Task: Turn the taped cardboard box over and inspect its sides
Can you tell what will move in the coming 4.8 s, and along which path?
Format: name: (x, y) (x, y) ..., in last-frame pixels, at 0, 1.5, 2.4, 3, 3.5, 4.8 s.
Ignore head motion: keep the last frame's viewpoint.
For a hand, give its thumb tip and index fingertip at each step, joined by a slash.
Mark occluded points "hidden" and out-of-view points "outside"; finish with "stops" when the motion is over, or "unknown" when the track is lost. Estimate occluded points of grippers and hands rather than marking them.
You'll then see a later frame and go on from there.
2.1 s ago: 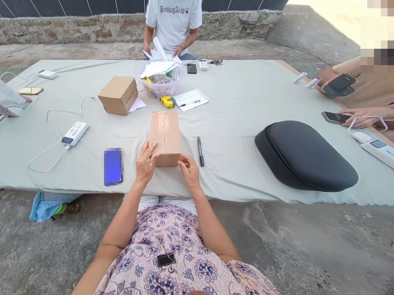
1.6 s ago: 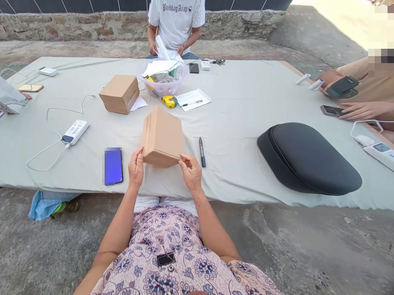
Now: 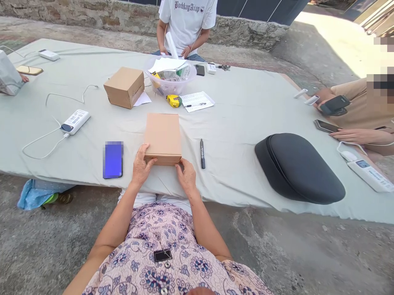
taped brown cardboard box: (163, 138) (171, 140) (168, 138) (174, 138) (172, 139) (171, 142)
left hand: (155, 158)/(148, 144) (156, 162)/(149, 147) (168, 159)/(166, 146) (156, 156)/(153, 147) (158, 151)/(151, 142) (152, 162)/(147, 150)
right hand: (177, 164)/(176, 160) (183, 162)/(182, 156) (174, 165)/(176, 155) (187, 162)/(186, 157) (188, 160)/(183, 156) (180, 169)/(185, 156)

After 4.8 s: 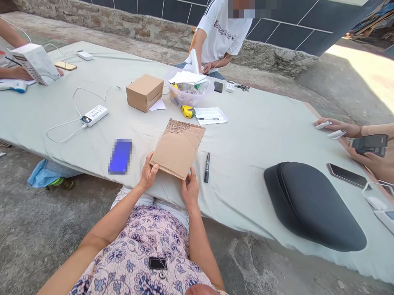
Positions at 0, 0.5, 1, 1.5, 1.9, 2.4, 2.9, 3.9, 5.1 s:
left hand: (156, 164)/(154, 152) (155, 163)/(155, 152) (159, 162)/(161, 155) (158, 165)/(162, 160) (161, 166)/(164, 161) (161, 163)/(164, 164) (163, 166)/(159, 175) (176, 172)/(157, 151) (172, 168)/(154, 150)
right hand: (183, 177)/(190, 165) (184, 178)/(189, 166) (190, 180)/(200, 171) (184, 176)/(186, 168) (186, 178)/(188, 170) (188, 179)/(187, 173) (190, 177)/(187, 171) (179, 176)/(176, 172) (185, 177)/(183, 169)

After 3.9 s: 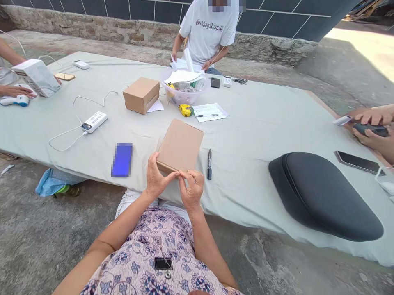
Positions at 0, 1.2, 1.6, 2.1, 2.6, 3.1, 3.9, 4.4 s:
left hand: (177, 172)/(157, 153) (173, 168)/(154, 151) (171, 166)/(154, 150) stops
right hand: (181, 176)/(178, 172) (187, 176)/(184, 168) (186, 174)/(183, 166) (185, 172)/(183, 166) (186, 172)/(182, 166) (186, 172)/(182, 165) (186, 174)/(183, 166) (182, 177)/(186, 165)

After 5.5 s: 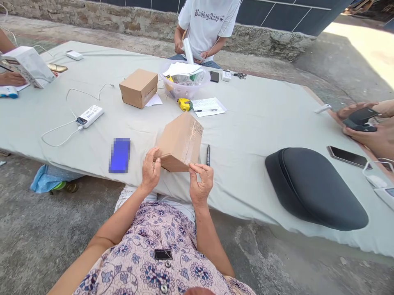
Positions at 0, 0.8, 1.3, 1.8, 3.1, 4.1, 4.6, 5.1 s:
taped brown cardboard box: (180, 143) (180, 142) (179, 143) (176, 142) (178, 149) (184, 158) (182, 150) (180, 154)
left hand: (158, 158)/(159, 148) (168, 157)/(164, 142) (164, 161)/(159, 146) (151, 154)/(153, 146) (156, 158)/(158, 157) (149, 152)/(160, 156) (149, 152)/(151, 143) (165, 156)/(153, 144)
right hand: (191, 168)/(189, 164) (185, 171)/(191, 162) (174, 172)/(176, 168) (186, 173)/(189, 165) (188, 173)/(191, 164) (190, 175)/(204, 161) (204, 170)/(207, 163) (188, 171)/(203, 168)

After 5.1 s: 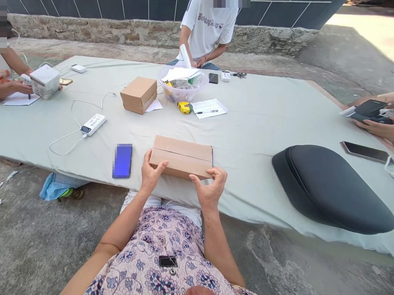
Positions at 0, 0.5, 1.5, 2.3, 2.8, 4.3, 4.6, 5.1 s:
left hand: (167, 160)/(154, 149) (179, 170)/(149, 150) (157, 167)/(155, 164) (170, 166)/(151, 151) (179, 170)/(156, 151) (152, 166)/(152, 164) (152, 163)/(152, 161) (164, 163)/(151, 154)
right hand: (190, 174)/(206, 171) (186, 172)/(210, 160) (196, 176)/(196, 176) (191, 172)/(206, 165) (182, 171)/(207, 163) (193, 175)/(194, 177) (197, 174)/(198, 173) (202, 169)/(206, 170)

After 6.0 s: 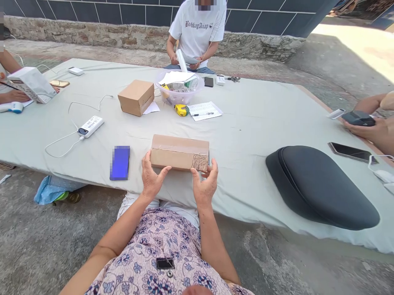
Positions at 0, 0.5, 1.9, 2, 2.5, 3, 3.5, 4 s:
taped brown cardboard box: (180, 152) (179, 151) (179, 151) (179, 151) (178, 153) (185, 148) (180, 136) (180, 134)
left hand: (169, 166)/(149, 151) (152, 164)/(152, 162) (150, 165)/(151, 159) (150, 165)/(151, 158) (171, 171)/(149, 159) (169, 173)/(164, 169) (163, 167)/(162, 161) (173, 136)/(167, 110)
right hand: (193, 168)/(212, 159) (197, 170)/(197, 169) (198, 175)/(197, 175) (199, 174)/(198, 174) (182, 171)/(199, 170) (209, 166)/(212, 161) (199, 146)/(197, 141) (199, 146)/(197, 141)

